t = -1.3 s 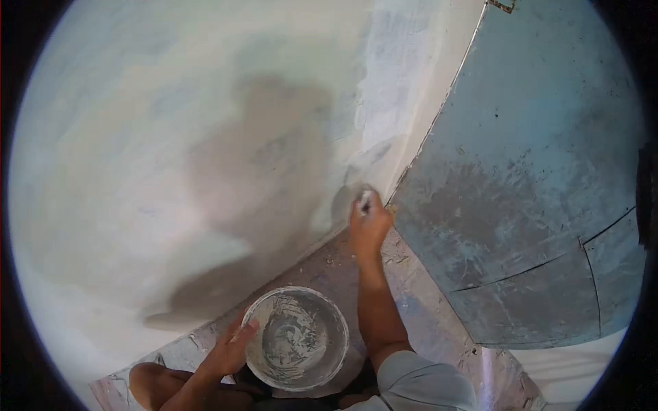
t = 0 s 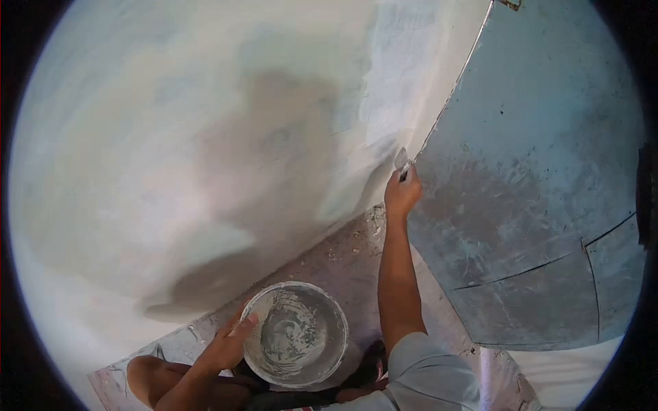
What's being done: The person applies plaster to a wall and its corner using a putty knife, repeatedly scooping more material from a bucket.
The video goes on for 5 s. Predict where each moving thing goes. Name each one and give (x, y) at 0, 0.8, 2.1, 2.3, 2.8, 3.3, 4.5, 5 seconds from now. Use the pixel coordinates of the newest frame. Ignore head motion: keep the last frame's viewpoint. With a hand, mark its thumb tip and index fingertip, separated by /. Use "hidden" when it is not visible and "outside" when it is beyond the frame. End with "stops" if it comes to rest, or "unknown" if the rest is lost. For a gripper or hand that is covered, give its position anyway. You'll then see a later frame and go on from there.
round gray plaster bucket: (294, 335) (295, 334) (295, 335) (294, 334) (295, 335) (296, 333) (277, 323) (277, 326)
small putty knife: (402, 164) (423, 149) (395, 177) (394, 160) (407, 168) (308, 226) (351, 255) (282, 296)
left hand: (253, 315)/(260, 300) (254, 316)/(263, 300) (253, 316)/(256, 302) (254, 314)/(256, 301) (254, 316)/(260, 302) (253, 314)/(257, 302) (233, 317)/(238, 296) (237, 319)/(239, 298)
right hand: (399, 170)/(400, 170) (418, 153)/(420, 153) (390, 173)/(391, 176) (388, 160)/(392, 159) (403, 173)/(405, 174) (313, 232)/(325, 213) (327, 262)/(330, 250) (284, 302)/(290, 292)

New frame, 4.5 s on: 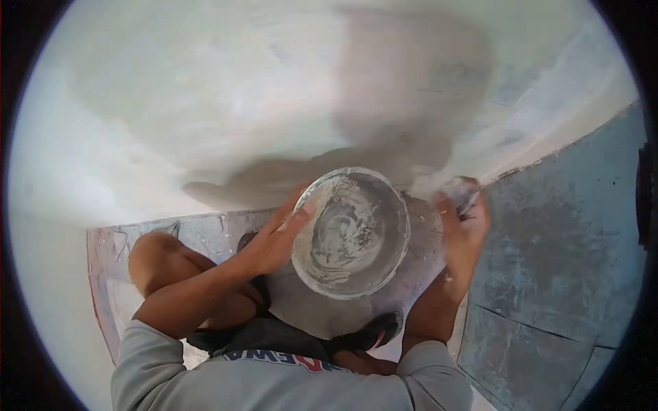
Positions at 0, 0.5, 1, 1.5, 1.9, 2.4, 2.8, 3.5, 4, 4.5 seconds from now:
small putty knife: (463, 197) (369, 207) (346, 229) (349, 260) (363, 206) (346, 227) (338, 254) (561, 172) (550, 175) (553, 146)
left hand: (309, 205)/(319, 186) (313, 209)/(320, 189) (316, 206)/(323, 189) (325, 203)/(333, 190) (312, 207)/(317, 191) (313, 204)/(321, 191) (310, 202)/(319, 189) (300, 204)/(314, 200) (311, 212)/(323, 200) (315, 207)/(329, 195)
right hand: (437, 193)/(445, 183) (368, 214)/(379, 207) (350, 238)/(343, 226) (357, 267)/(345, 256) (365, 219)/(364, 204) (351, 235)/(349, 224) (345, 262)/(340, 252) (556, 176)/(565, 170) (547, 171)/(554, 166) (549, 145)/(551, 147)

